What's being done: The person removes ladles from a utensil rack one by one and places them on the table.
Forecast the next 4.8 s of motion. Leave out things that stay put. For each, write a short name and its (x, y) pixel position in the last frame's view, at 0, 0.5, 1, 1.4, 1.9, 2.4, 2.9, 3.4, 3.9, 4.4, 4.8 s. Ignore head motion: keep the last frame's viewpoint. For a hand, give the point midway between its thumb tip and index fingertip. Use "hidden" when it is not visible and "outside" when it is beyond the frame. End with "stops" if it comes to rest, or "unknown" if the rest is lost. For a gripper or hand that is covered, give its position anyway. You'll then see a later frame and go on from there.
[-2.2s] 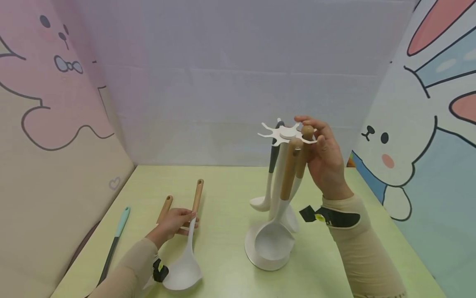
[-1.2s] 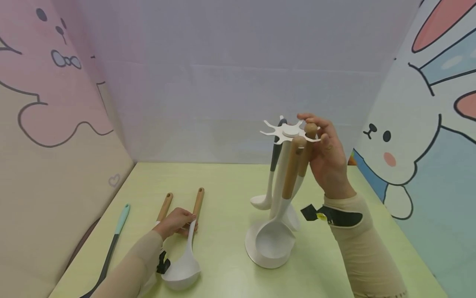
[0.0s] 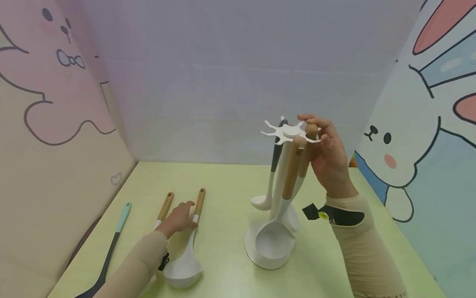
white ladle with wooden handle: (285, 204) (285, 204) (285, 204) (284, 205) (283, 205) (282, 204) (281, 204) (278, 209) (259, 214) (235, 204) (232, 212)
left hand: (195, 214) (241, 191) (284, 196) (289, 195) (289, 196) (288, 195) (287, 194) (284, 200) (263, 203) (237, 189) (235, 190)

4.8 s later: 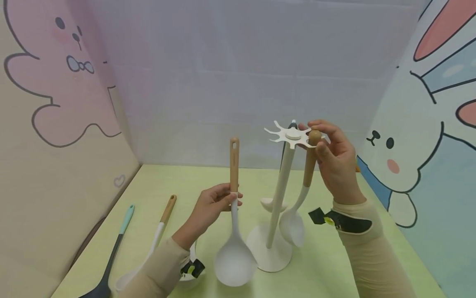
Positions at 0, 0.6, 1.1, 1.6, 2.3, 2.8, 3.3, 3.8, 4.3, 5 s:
white ladle with wooden handle: (234, 214) (231, 225) (229, 232) (229, 235) stops
left hand: (237, 192) (233, 202) (233, 212) (232, 216) (231, 218) (232, 220) (225, 204) (228, 147) (266, 137) (290, 141)
right hand: (314, 137) (314, 137) (314, 136) (314, 137) (311, 135) (311, 133) (315, 138) (315, 164) (294, 194) (280, 212)

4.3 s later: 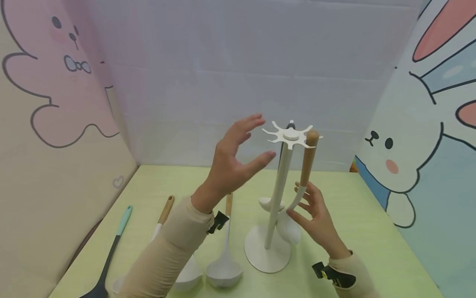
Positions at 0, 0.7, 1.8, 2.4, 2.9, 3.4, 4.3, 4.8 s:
white ladle with wooden handle: (300, 192) (300, 192) (305, 192) (308, 194) (315, 198) (321, 199) (317, 205) (307, 218)
left hand: (266, 138) (290, 142) (292, 146) (287, 146) (283, 144) (277, 144) (271, 142) (268, 141)
right hand: (294, 195) (279, 214) (288, 210) (294, 211) (300, 213) (304, 214) (308, 225) (304, 235)

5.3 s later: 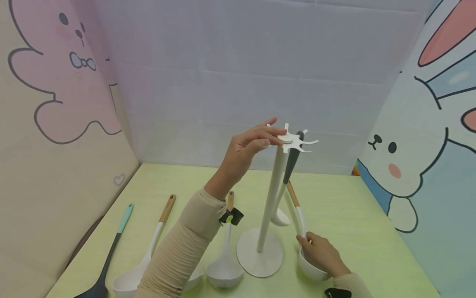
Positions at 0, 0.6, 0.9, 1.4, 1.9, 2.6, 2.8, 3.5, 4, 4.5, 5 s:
white ladle with wooden handle: (302, 228) (301, 229) (302, 232) (300, 233) (299, 234) stops
left hand: (273, 142) (272, 141) (272, 140) (271, 140) (269, 140) (267, 134) (267, 131) (278, 138) (277, 142) (272, 140) (269, 139)
right hand: (300, 242) (300, 244) (299, 247) (298, 249) (298, 250) (303, 234) (301, 210) (272, 205) (274, 207) (276, 210) (278, 210)

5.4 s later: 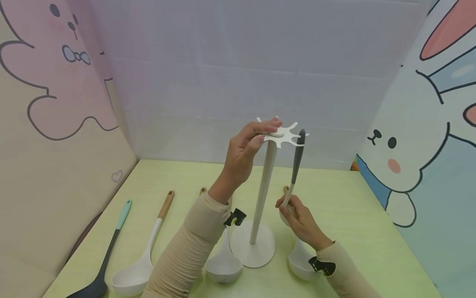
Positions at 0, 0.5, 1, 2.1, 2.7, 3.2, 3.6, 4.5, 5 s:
white ladle with dark gray handle: (293, 182) (302, 181) (314, 181) (350, 178) (336, 199) (333, 211) (331, 217) hidden hidden
right hand: (279, 206) (286, 203) (297, 202) (341, 206) (336, 225) (337, 235) (336, 239) unknown

